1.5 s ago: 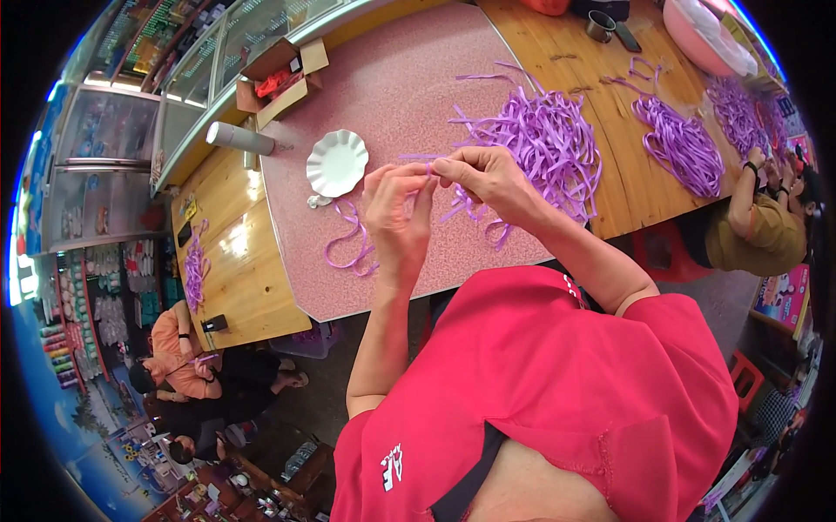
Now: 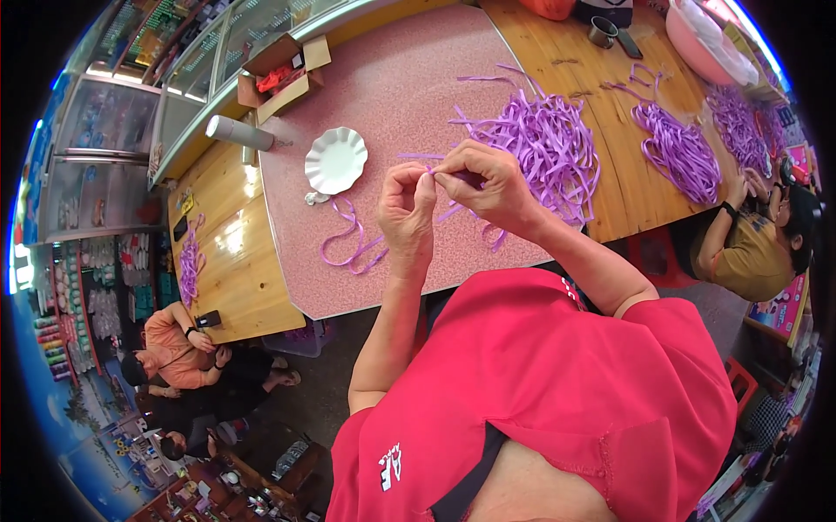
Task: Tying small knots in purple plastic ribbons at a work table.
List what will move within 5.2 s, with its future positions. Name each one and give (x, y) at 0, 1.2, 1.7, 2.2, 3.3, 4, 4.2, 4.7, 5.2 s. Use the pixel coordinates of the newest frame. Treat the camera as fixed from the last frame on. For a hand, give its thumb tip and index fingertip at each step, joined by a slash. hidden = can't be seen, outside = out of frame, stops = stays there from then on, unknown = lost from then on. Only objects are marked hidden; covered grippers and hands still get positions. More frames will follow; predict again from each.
purple plastic ribbon: (432, 171) (435, 169) (438, 174) (438, 176) (444, 176) (453, 202) (450, 206) (455, 195) (450, 182)
left hand: (430, 177)/(426, 177) (433, 177)/(427, 174) (424, 177)/(424, 172) (434, 181)/(434, 178) (436, 177)/(441, 177) (448, 212)/(445, 200) (435, 216)/(434, 212) (453, 200)/(442, 182) (454, 187)/(463, 186)
right hand: (445, 178)/(444, 172) (444, 170)/(440, 170) (446, 175)/(441, 169) (452, 179)/(447, 171) (456, 184)/(453, 172) (467, 208)/(466, 203) (467, 208)/(465, 206) (463, 191)/(466, 194) (465, 186)/(461, 191)

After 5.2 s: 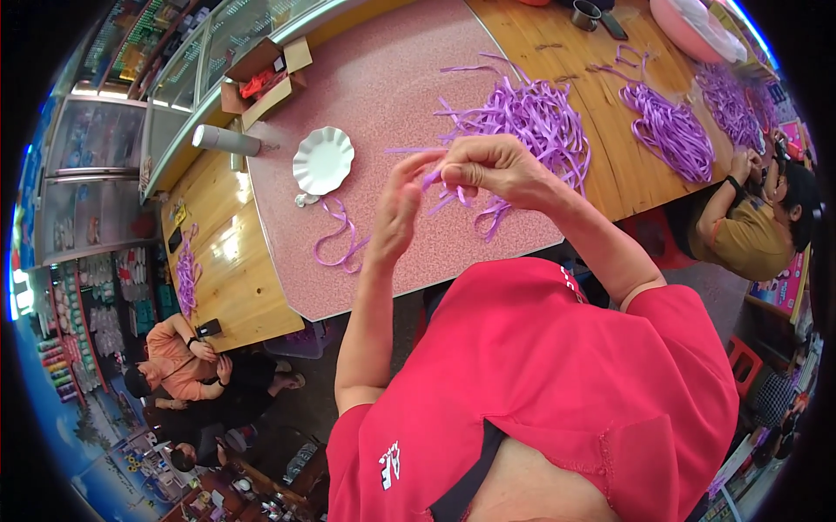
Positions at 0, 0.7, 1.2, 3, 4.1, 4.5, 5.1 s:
purple plastic ribbon: (432, 176) (455, 183) (441, 207) (429, 184) (428, 175) (420, 169) (422, 157)
left hand: (437, 181)/(447, 179) (360, 237)/(365, 236) (437, 188)/(441, 191) (424, 188)/(428, 189) (418, 195)/(416, 192) (423, 182)/(418, 180) (414, 166)/(417, 162)
right hand: (447, 178)/(444, 184) (611, 81)/(597, 75) (441, 184)/(431, 168) (440, 184)/(436, 174) (441, 156)/(439, 152) (431, 169)/(435, 177) (429, 154)/(428, 161)

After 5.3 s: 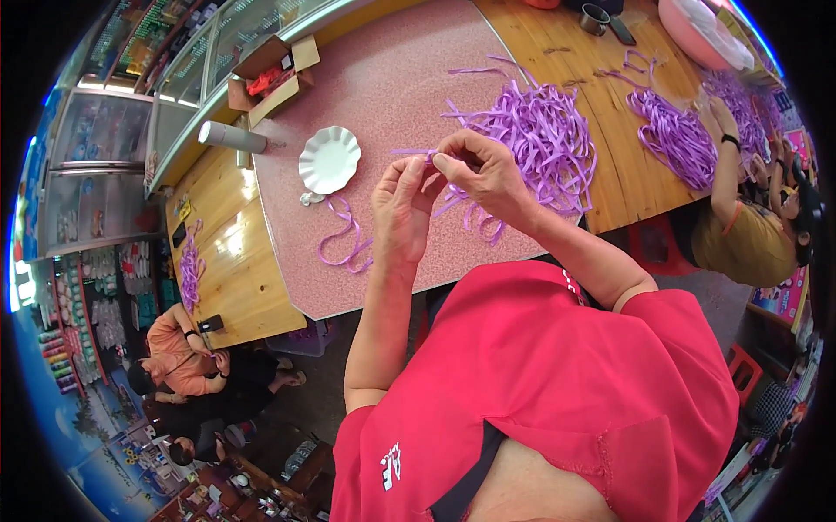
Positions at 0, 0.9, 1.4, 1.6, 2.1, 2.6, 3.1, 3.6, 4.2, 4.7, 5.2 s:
purple plastic ribbon: (430, 157) (434, 164) (437, 169) (437, 172) (433, 171) (433, 167) (436, 171) (438, 176) (437, 179) (438, 179) (443, 188)
left hand: (414, 163)/(421, 157) (427, 171)/(426, 163) (437, 174)/(438, 172) (439, 177)/(439, 176) (431, 176)/(434, 172) (430, 172)/(423, 165) (435, 176)/(433, 169) (432, 174)/(431, 172) (433, 176)/(436, 176) (431, 174)/(436, 177) (445, 198)/(433, 188)
right hand: (438, 159)/(437, 160) (447, 170)/(446, 161) (451, 172)/(452, 166) (447, 173)/(451, 169) (445, 162)/(443, 172) (443, 159)/(442, 172) (442, 168)/(441, 170) (450, 180)/(445, 171) (447, 182)/(441, 171) (450, 180)/(442, 170) (453, 181)/(455, 178)

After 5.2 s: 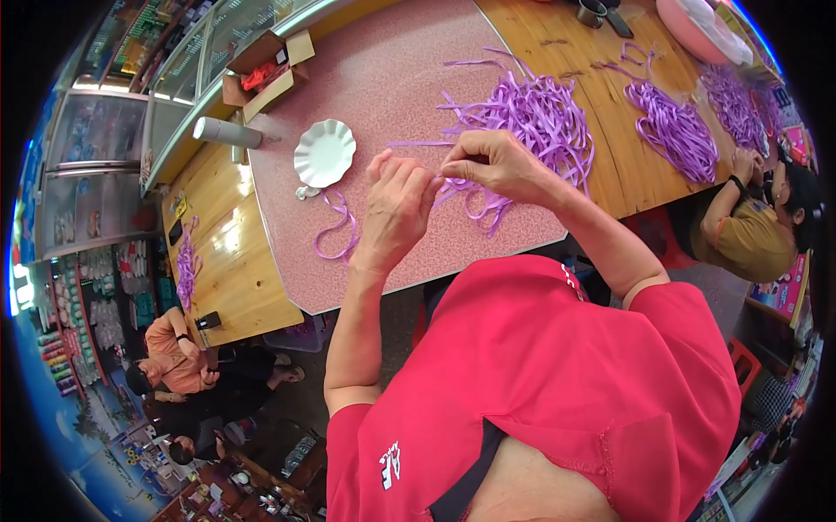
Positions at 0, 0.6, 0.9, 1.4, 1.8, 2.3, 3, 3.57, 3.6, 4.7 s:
purple plastic ribbon: (439, 177) (436, 185) (430, 183) (428, 175) (429, 180) (429, 185) (431, 191) (412, 196) (410, 197) (438, 202)
left hand: (440, 188)/(429, 178) (423, 198)/(428, 219) (426, 180)/(439, 198) (409, 176)/(416, 175) (427, 188)/(420, 182) (426, 191)/(418, 186) (423, 198)/(422, 194) (326, 228)/(334, 226) (322, 232)/(330, 230) (430, 197)/(435, 205)
right hand: (449, 170)/(451, 167) (451, 177)/(448, 173) (444, 190)/(432, 179) (440, 177)/(439, 176) (440, 182)/(440, 179) (439, 186)/(443, 182) (441, 183)/(445, 179) (479, 185)/(474, 184) (478, 185)/(474, 185) (448, 203)/(442, 194)

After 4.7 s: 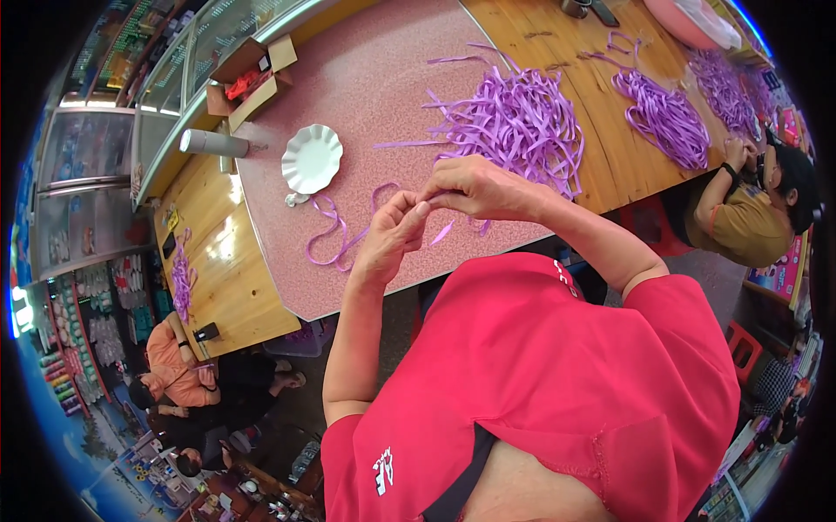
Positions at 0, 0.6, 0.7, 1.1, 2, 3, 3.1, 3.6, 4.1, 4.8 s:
purple plastic ribbon: (426, 205) (433, 187) (432, 188) (427, 176) (432, 174) (430, 180) (432, 180) (436, 173) (457, 147) (436, 210)
left hand: (417, 201)/(424, 208) (292, 268)/(296, 266) (287, 274)/(291, 274) (288, 259)/(292, 262) (438, 177)/(452, 172) (430, 179)/(442, 189) (431, 180)/(443, 190) (401, 177)/(449, 154) (373, 180)/(387, 162) (358, 186)/(368, 173)
right hand: (436, 206)/(430, 197) (541, 137)/(540, 135) (549, 133)/(549, 134) (530, 124)/(524, 123) (457, 176)/(445, 166) (451, 196)/(446, 176) (450, 196)/(447, 176) (456, 177)/(449, 161) (539, 117)/(526, 109) (559, 111)/(548, 98)

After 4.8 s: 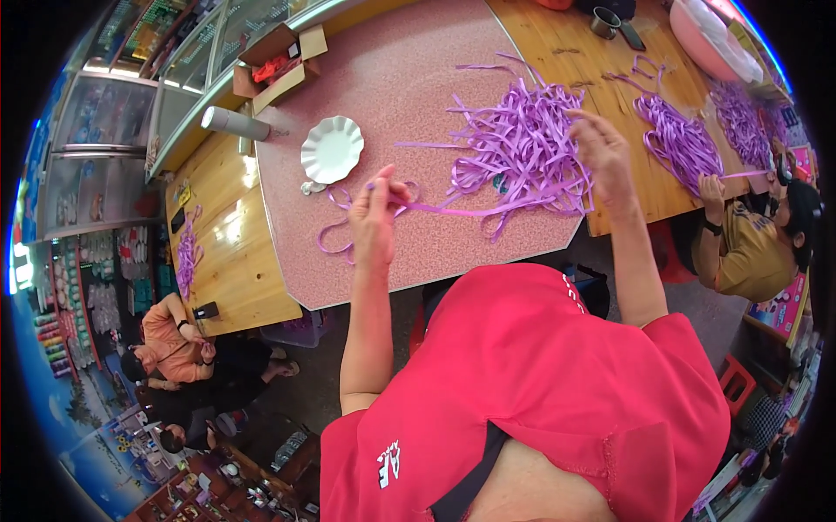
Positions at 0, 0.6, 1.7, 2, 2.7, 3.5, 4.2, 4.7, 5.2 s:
purple plastic ribbon: (451, 211) (440, 183) (449, 174) (452, 175) (453, 184) (461, 192) (460, 191) (447, 171) (450, 181)
left hand: (377, 180)/(388, 169) (447, 190)/(451, 179) (446, 186)/(444, 175) (449, 187)/(448, 178) (451, 192)/(451, 189) (457, 202)/(455, 199) (455, 197)/(455, 195) (438, 183)/(440, 176) (443, 189)/(444, 179)
right hand: (580, 127)/(571, 113) (453, 186)/(447, 173) (460, 173)/(445, 165) (463, 170)/(451, 167) (464, 186)/(459, 178) (471, 197)/(462, 188) (474, 197)/(469, 186) (458, 178)/(446, 164) (465, 190)/(456, 174)

